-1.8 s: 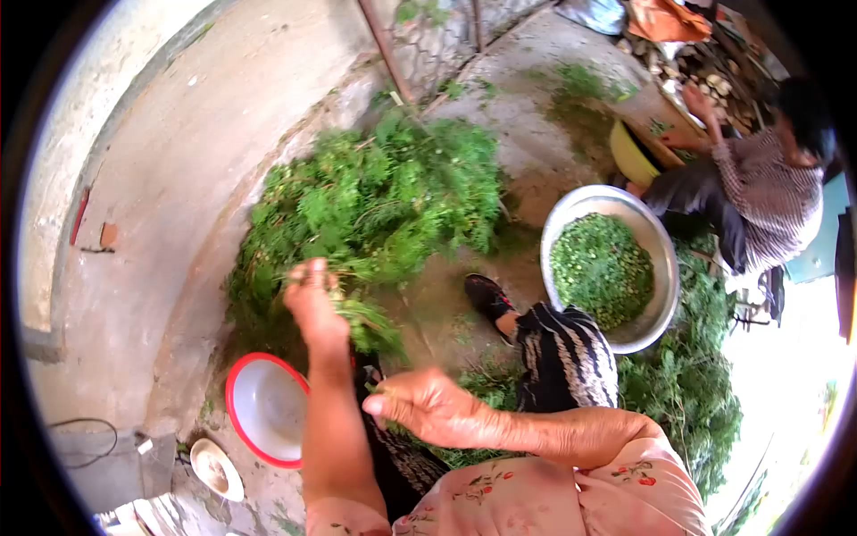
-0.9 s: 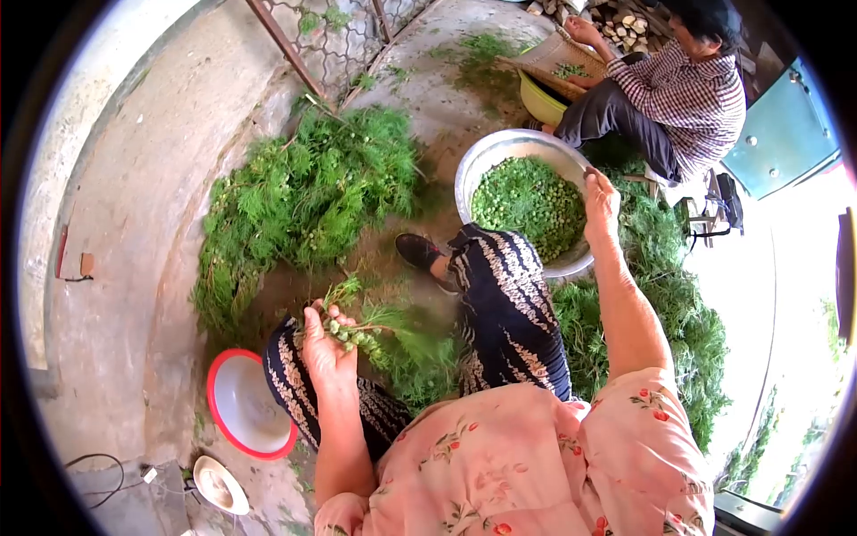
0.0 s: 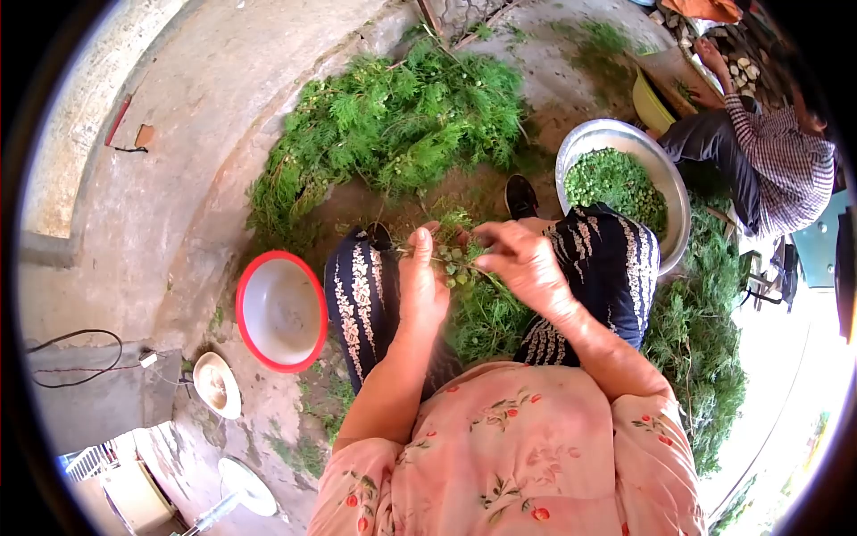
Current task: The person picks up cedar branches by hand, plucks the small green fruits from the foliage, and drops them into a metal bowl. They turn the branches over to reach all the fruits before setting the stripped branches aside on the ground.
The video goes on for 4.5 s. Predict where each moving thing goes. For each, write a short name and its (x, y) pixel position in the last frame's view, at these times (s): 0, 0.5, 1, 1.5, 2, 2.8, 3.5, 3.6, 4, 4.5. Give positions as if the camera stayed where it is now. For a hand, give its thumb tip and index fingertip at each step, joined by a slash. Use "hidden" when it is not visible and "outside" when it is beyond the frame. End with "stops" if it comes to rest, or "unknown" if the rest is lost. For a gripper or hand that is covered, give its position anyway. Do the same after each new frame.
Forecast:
cedar branch with green fruits: (462, 261) (459, 251) (465, 270) (466, 267) (473, 267) (484, 251) (466, 279) (473, 273) (476, 261) (471, 256)
left hand: (424, 229)/(438, 226) (440, 237)/(455, 234) (444, 239)/(451, 233) (447, 239)/(454, 231) (457, 242)/(463, 236) (485, 262)/(488, 265) (442, 237)/(445, 242) (427, 234)/(432, 237) (411, 226)/(425, 229) (416, 230)/(438, 228)
right hand: (481, 262)/(479, 231) (458, 261)/(461, 246) (495, 243)/(492, 239) (479, 257)/(478, 247) (491, 244)/(492, 248) (483, 249)/(497, 260) (630, 166)/(625, 170) (641, 168)/(645, 168) (524, 234)/(522, 218) (512, 250)/(497, 237)

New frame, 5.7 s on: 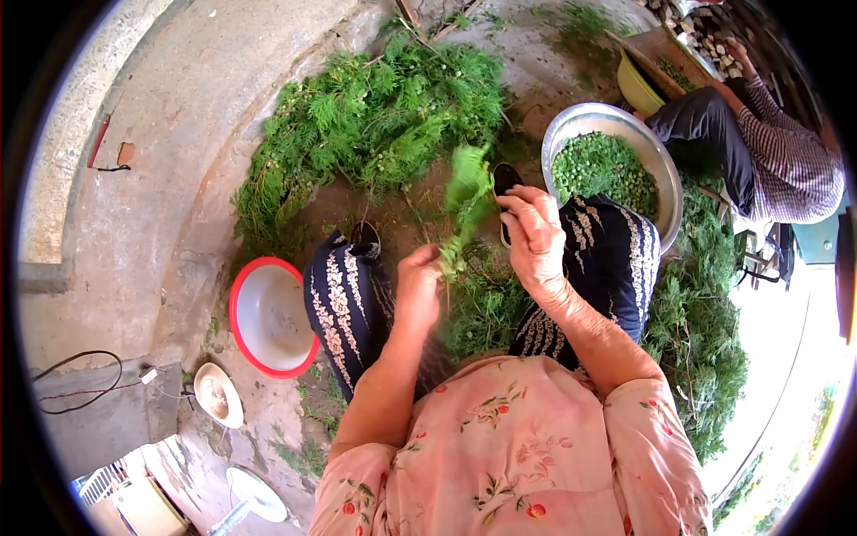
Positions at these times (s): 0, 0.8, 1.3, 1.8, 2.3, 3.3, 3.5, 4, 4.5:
right hand: (512, 214)/(506, 199) (457, 267)/(466, 251) (463, 261)/(462, 259) (461, 262)/(461, 259) (466, 255)/(460, 254) (461, 258)/(456, 252) (460, 257)/(461, 244) (459, 261)/(458, 254) (478, 245)/(469, 257)

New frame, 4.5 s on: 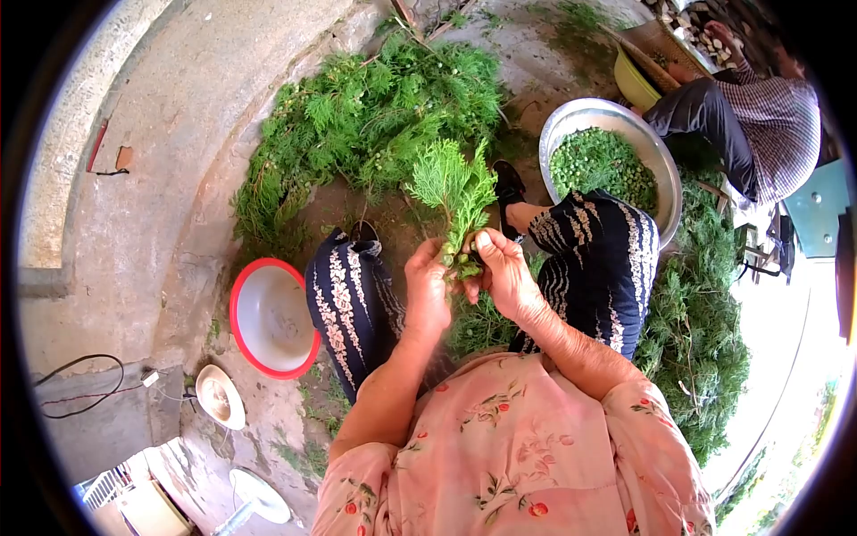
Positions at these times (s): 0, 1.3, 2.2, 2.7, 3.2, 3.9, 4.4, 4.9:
cedar branch with green fruits: (457, 201) (434, 191) (434, 196) (432, 193) (448, 195) (444, 189) (452, 188) (480, 200)
left hand: (447, 242)/(457, 245) (441, 241)/(440, 236) (437, 237)/(444, 236) (442, 239)/(439, 235) (452, 246)/(450, 241) (453, 246)/(446, 237) (463, 253)/(454, 241) (482, 270)/(477, 259)
right hand: (477, 240)/(468, 253) (454, 254)/(464, 248) (492, 246)/(481, 247) (501, 232)/(493, 241) (473, 243)/(467, 244) (650, 167)/(635, 157) (458, 257)/(472, 222) (493, 227)/(496, 231)

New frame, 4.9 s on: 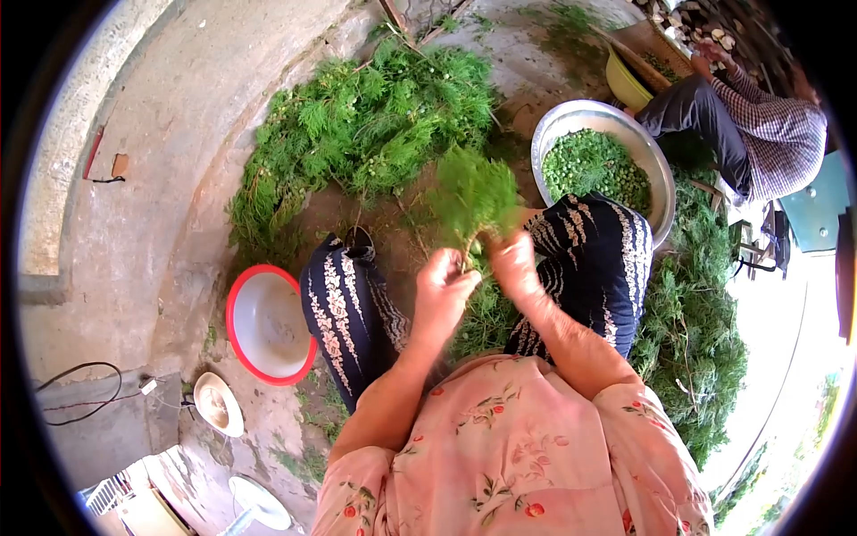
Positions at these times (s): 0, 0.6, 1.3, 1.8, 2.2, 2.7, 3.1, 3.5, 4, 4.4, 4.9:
cedar branch with green fruits: (473, 204) (432, 192) (436, 185) (454, 195) (417, 182) (478, 212) (467, 201) (414, 194) (454, 206) (459, 205) (410, 200)
left hand: (476, 274)/(471, 262) (441, 254)/(432, 242) (438, 251)/(433, 245) (432, 248)/(432, 248) (416, 242)/(414, 241) (442, 251)/(428, 246) (446, 250)/(438, 253) (405, 238)/(411, 245) (446, 251)/(450, 259) (447, 252)/(446, 265) (410, 244)/(422, 258)
right hand: (486, 231)/(489, 235) (654, 158)/(641, 155) (453, 297)/(478, 292) (453, 357)/(468, 352) (504, 252)/(492, 262) (451, 268)/(442, 270) (448, 297)/(471, 301) (482, 279)/(481, 290) (447, 251)/(459, 236) (454, 245)/(457, 242) (561, 181)/(554, 181)

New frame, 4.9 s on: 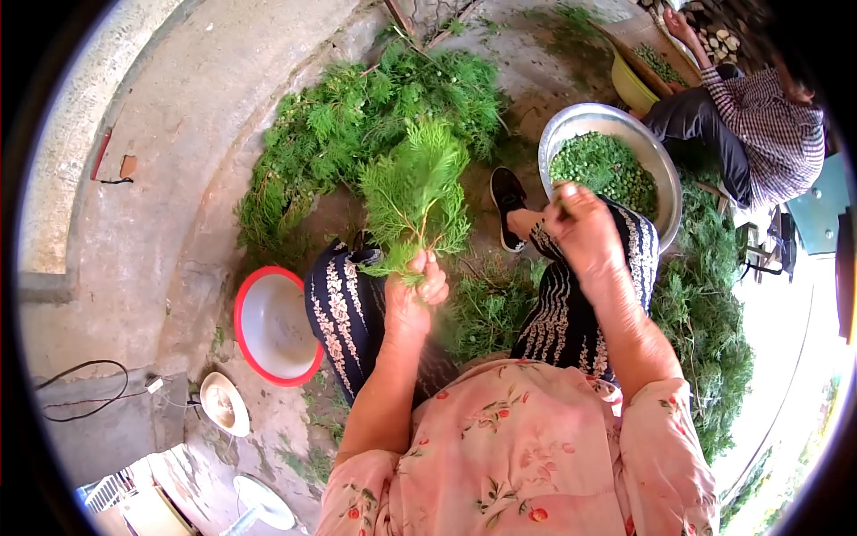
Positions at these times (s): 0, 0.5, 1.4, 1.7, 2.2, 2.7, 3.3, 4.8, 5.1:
cedar branch with green fruits: (416, 204) (436, 196) (481, 220) (442, 205) (443, 208) (475, 219) (448, 214) (454, 223) (453, 220)
left hand: (416, 247)/(428, 261) (426, 246)/(439, 260) (452, 257)/(460, 256) (426, 245)/(429, 244) (449, 254)/(456, 250) (469, 268)/(472, 275) (440, 265)/(448, 264) (448, 260)/(454, 269) (448, 252)/(443, 273)
right hand: (566, 184)/(559, 185) (597, 175)/(590, 175) (465, 289)/(484, 293) (506, 267)/(502, 272) (492, 231)/(496, 218) (482, 259)/(479, 254) (536, 217)/(527, 222) (471, 270)/(476, 262) (463, 295)/(471, 296)

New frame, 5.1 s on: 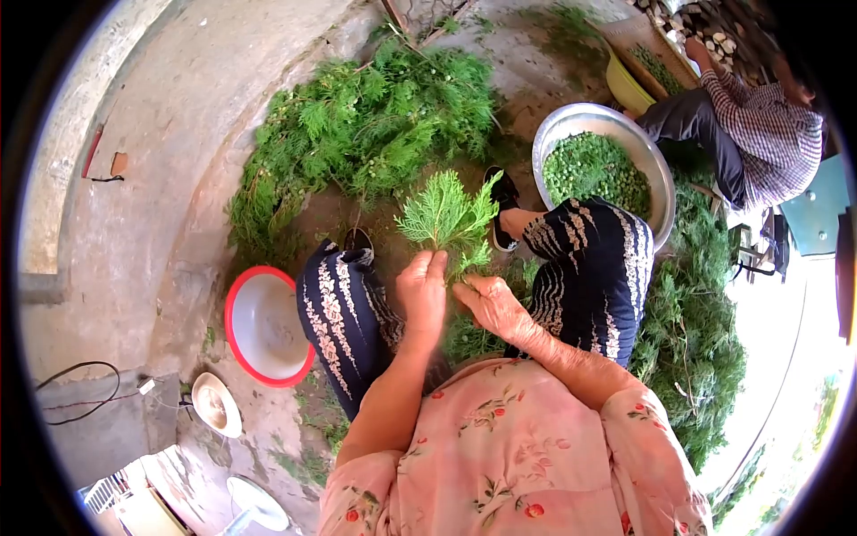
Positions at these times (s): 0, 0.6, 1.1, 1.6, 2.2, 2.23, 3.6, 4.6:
cedar branch with green fruits: (447, 220) (414, 200) (422, 210) (412, 154) (403, 64) (401, 62) (411, 58) (386, 83)
left hand: (442, 252)/(437, 273) (419, 241)/(415, 245) (418, 244)/(422, 243) (402, 180)/(411, 176) (416, 105)/(414, 97) (415, 102)/(413, 94) (386, 73)/(392, 75) (383, 73)/(382, 75)
right hand: (458, 296)/(465, 297) (520, 262)/(520, 285) (629, 156)/(621, 155) (652, 138)/(650, 139) (481, 81)/(484, 73) (470, 82)/(473, 72) (424, 72)/(437, 77) (412, 61)/(407, 83)

